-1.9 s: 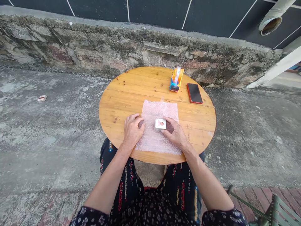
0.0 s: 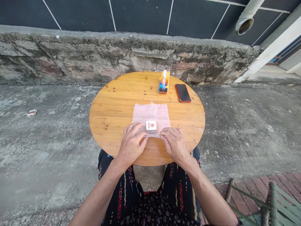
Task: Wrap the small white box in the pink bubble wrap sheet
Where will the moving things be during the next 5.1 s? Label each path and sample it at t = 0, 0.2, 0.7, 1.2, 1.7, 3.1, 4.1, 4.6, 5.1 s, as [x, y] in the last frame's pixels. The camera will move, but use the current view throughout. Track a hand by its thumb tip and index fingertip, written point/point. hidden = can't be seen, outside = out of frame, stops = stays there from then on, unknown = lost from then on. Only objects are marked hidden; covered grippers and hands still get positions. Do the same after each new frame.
left hand: [145, 136]/[148, 137] [145, 133]/[147, 134] [148, 129]/[149, 127] [149, 125]/[150, 126] [148, 126]/[149, 127] [148, 133]/[149, 134] [149, 128]/[149, 128] [150, 125]/[151, 125] [151, 125]/[151, 125]
right hand: [162, 136]/[159, 137] [162, 134]/[162, 130] [164, 124]/[162, 122] [163, 119]/[162, 117] [162, 112]/[159, 115] [156, 133]/[150, 122] [162, 124]/[156, 119] [164, 124]/[161, 118] [165, 123]/[162, 119]

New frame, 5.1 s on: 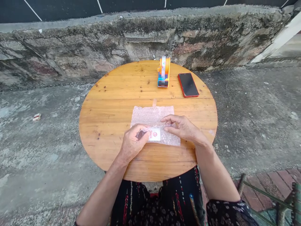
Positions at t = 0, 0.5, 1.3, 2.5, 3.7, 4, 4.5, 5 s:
left hand: [149, 133]/[149, 133] [148, 132]/[147, 132] [135, 130]/[135, 124] [141, 135]/[137, 135] [146, 132]/[143, 131] [146, 132]/[143, 131] [148, 131]/[144, 133] [152, 134]/[150, 137]
right hand: [166, 129]/[162, 123] [170, 127]/[167, 123] [155, 141]/[151, 137] [154, 142]/[150, 138] [153, 141]/[151, 139] [153, 141]/[151, 139] [154, 141]/[150, 139] [159, 141]/[151, 138]

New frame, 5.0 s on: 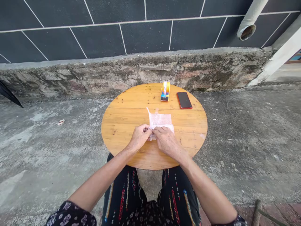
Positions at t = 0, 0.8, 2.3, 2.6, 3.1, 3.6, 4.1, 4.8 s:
left hand: [154, 130]/[152, 133] [152, 138]/[157, 137] [156, 137]/[160, 136] [156, 137]/[160, 136] [157, 138]/[160, 139] [156, 137]/[157, 140] [155, 137]/[159, 138] [156, 137]/[157, 140]
right hand: [159, 137]/[153, 135] [164, 133]/[155, 129] [172, 138]/[172, 142] [168, 139]/[169, 141] [166, 134]/[167, 136] [165, 132]/[167, 134] [162, 130]/[161, 133] [168, 131]/[168, 133]

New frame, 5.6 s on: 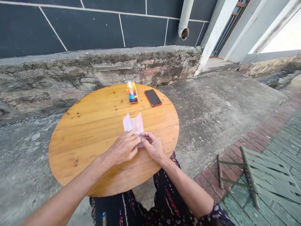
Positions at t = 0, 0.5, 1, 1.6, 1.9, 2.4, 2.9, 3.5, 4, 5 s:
left hand: [135, 144]/[136, 148] [134, 146]/[137, 145] [135, 146]/[140, 143] [134, 145]/[138, 143] [134, 146]/[136, 145] [131, 147]/[137, 145] [132, 147]/[134, 142] [134, 145]/[134, 142] [132, 145]/[135, 145] [132, 145]/[136, 146]
right hand: [142, 139]/[140, 135] [141, 141]/[139, 136] [140, 139]/[138, 136] [139, 140]/[135, 137] [139, 142]/[135, 134] [141, 141]/[137, 136] [137, 144]/[131, 140] [140, 148]/[135, 133] [141, 129]/[133, 128] [134, 129]/[132, 133]

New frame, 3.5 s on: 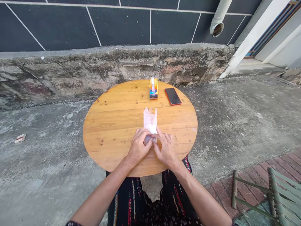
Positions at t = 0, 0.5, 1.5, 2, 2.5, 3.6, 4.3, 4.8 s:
pink bubble wrap sheet: [150, 126] [151, 126] [151, 126] [151, 127] [151, 126] [151, 126] [151, 132] [151, 134]
left hand: [152, 138]/[153, 136] [150, 138]/[153, 139] [150, 138]/[154, 140] [151, 137]/[154, 139] [151, 136]/[155, 139] [151, 136]/[155, 138] [151, 138]/[154, 140] [146, 133]/[148, 134]
right hand: [157, 142]/[155, 127] [159, 125]/[152, 123] [153, 124]/[150, 127] [153, 125]/[148, 128] [159, 133]/[154, 127] [155, 139]/[151, 129] [155, 144]/[150, 135] [155, 145]/[151, 139]

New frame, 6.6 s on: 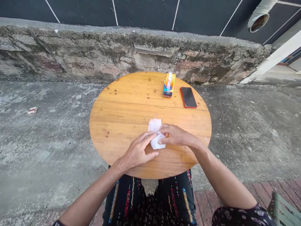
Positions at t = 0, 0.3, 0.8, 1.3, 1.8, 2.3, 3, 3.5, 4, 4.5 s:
pink bubble wrap sheet: [157, 134] [156, 134] [157, 134] [157, 134] [156, 134] [157, 133] [157, 130] [157, 128] [157, 132] [157, 132]
left hand: [156, 151]/[158, 134] [156, 148]/[160, 136] [156, 147]/[159, 137] [156, 147]/[159, 135] [152, 142]/[156, 131] [152, 130]/[157, 130] [154, 130]/[155, 123] [154, 123]/[154, 125] [154, 127]/[155, 126] [153, 129]/[157, 126]

